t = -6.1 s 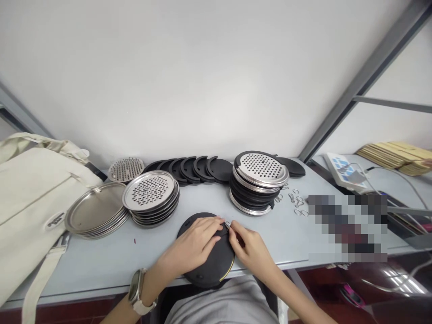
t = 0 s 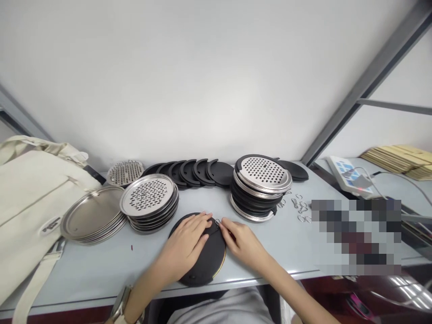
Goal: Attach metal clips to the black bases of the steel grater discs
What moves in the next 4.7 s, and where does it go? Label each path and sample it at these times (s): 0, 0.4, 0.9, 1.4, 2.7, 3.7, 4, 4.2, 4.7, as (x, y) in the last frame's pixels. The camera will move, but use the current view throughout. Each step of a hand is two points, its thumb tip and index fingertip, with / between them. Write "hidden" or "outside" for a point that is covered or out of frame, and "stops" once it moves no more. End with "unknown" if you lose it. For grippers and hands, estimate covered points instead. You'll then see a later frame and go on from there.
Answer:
left hand: (206, 235)/(214, 224) (207, 236)/(216, 224) (206, 238)/(215, 228) (207, 235)/(216, 223) (207, 235)/(212, 233) (208, 236)/(216, 225) (208, 237)/(215, 219) (207, 237)/(215, 221) (207, 237)/(214, 227)
right hand: (222, 227)/(224, 236) (223, 230)/(227, 240) (223, 227)/(228, 238) (223, 228)/(224, 237) (226, 225)/(218, 223) (225, 225)/(219, 224) (220, 225)/(221, 230) stops

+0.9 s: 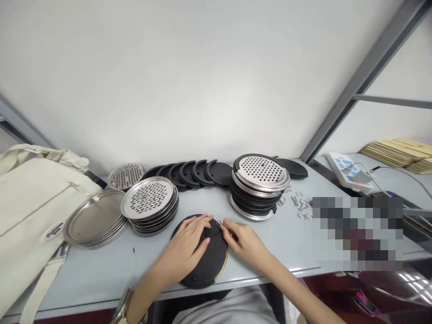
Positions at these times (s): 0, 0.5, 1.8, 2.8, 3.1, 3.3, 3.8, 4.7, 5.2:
left hand: (207, 238)/(215, 229) (207, 236)/(216, 223) (207, 236)/(212, 234) (208, 237)/(216, 225) (208, 238)/(215, 219) (208, 237)/(215, 221) (208, 238)/(215, 227) (209, 238)/(216, 224) (209, 237)/(216, 220)
right hand: (223, 227)/(229, 238) (223, 228)/(225, 237) (225, 225)/(218, 223) (225, 225)/(219, 225) (220, 225)/(221, 230) (220, 225)/(221, 232) (221, 225)/(221, 230) (222, 227)/(221, 233) (223, 231)/(222, 236)

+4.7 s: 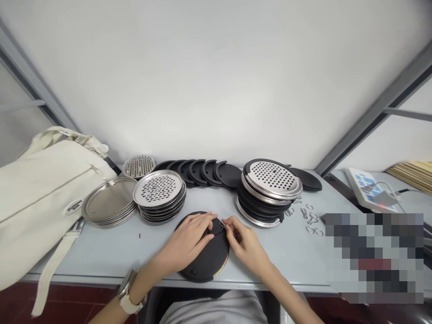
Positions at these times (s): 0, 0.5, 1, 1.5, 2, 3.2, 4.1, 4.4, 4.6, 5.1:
right hand: (226, 227)/(224, 232) (226, 230)/(225, 235) (227, 232)/(224, 235) (227, 231)/(223, 233) (227, 231)/(219, 224) (226, 230)/(219, 226) (225, 227)/(220, 228) (226, 227)/(220, 228) stops

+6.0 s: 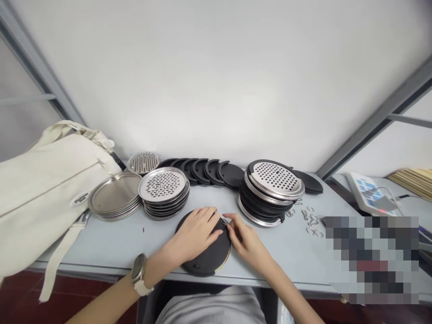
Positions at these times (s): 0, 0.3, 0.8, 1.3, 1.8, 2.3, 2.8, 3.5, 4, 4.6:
left hand: (220, 230)/(220, 221) (224, 225)/(220, 223) (221, 226)/(219, 226) (221, 226)/(220, 225) (221, 225)/(220, 225) (222, 226)/(221, 227) (221, 226)/(223, 226) (220, 226)/(224, 224) (222, 225)/(224, 223) (220, 221)/(217, 223)
right hand: (229, 226)/(222, 219) (230, 224)/(227, 222) (230, 221)/(226, 217) (227, 219)/(223, 221) (228, 221)/(223, 222) (228, 221)/(223, 222) (227, 222)/(224, 225) (227, 223)/(226, 226) (227, 226)/(223, 223) (227, 230)/(223, 228)

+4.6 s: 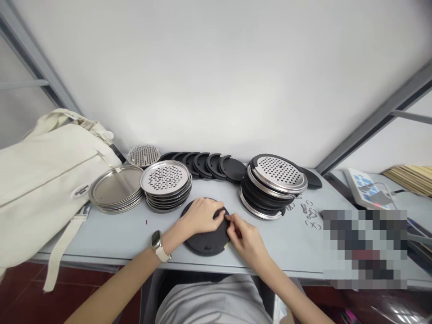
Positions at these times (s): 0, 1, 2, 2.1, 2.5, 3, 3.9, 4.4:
grater disc with black base: (205, 226) (205, 230) (205, 232) stops
left hand: (223, 213)/(220, 215) (221, 219)/(219, 221) (222, 222)/(220, 223) (222, 223)/(219, 225) (223, 228)/(218, 229) stops
right hand: (230, 222)/(225, 220) (230, 214)/(232, 222) (229, 214)/(238, 228) (229, 216)/(238, 228) (230, 218)/(238, 230) (231, 221)/(239, 231) (231, 219)/(237, 231) (231, 220)/(236, 233)

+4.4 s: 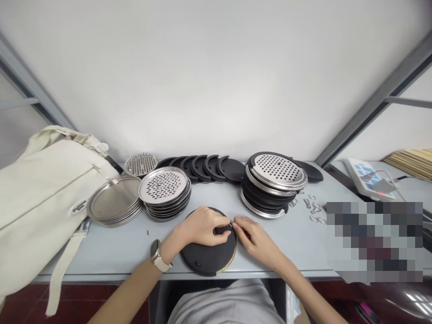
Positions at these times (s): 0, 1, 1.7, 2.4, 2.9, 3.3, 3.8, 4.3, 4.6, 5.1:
left hand: (227, 232)/(220, 233) (227, 233)/(219, 234) (227, 233)/(220, 233) (228, 229)/(223, 230) (229, 227)/(225, 228) (228, 222)/(222, 225) (229, 225)/(221, 229) (229, 227)/(221, 230) (227, 229)/(220, 231) (227, 230)/(221, 233)

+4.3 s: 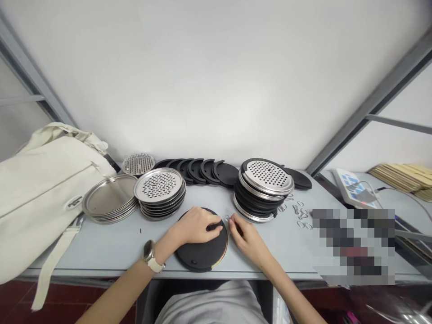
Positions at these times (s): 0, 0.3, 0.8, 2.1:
right hand: (230, 221)/(235, 232) (229, 221)/(232, 232) (226, 224)/(228, 234) (225, 224)/(227, 236)

